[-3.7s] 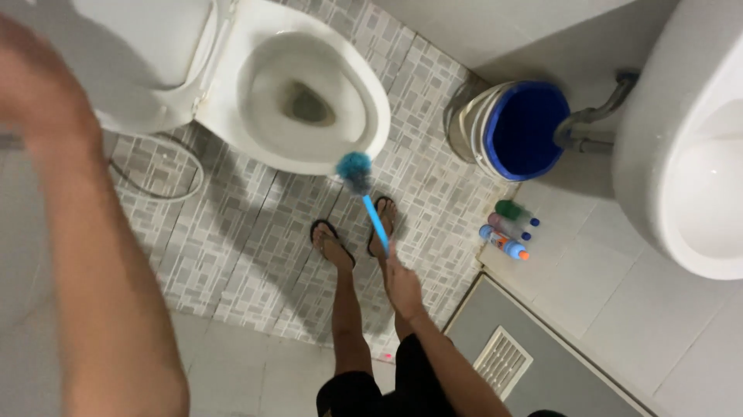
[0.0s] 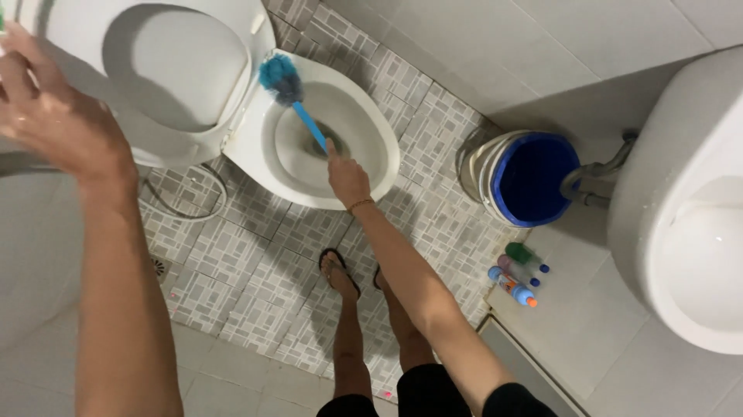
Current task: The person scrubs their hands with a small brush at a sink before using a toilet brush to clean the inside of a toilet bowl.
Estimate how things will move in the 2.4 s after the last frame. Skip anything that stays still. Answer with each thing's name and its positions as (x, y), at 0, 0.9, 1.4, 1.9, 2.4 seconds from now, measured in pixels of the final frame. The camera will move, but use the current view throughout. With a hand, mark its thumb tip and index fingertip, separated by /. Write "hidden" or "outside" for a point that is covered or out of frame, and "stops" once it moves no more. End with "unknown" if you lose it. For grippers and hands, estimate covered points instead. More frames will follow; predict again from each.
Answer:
blue toilet brush: (300, 109) (338, 103) (398, 198) (353, 223) (270, 169)
right hand: (330, 161)/(329, 137) (353, 161)/(359, 139) (406, 256)/(413, 235) (369, 276)/(374, 254) (306, 218)/(297, 194)

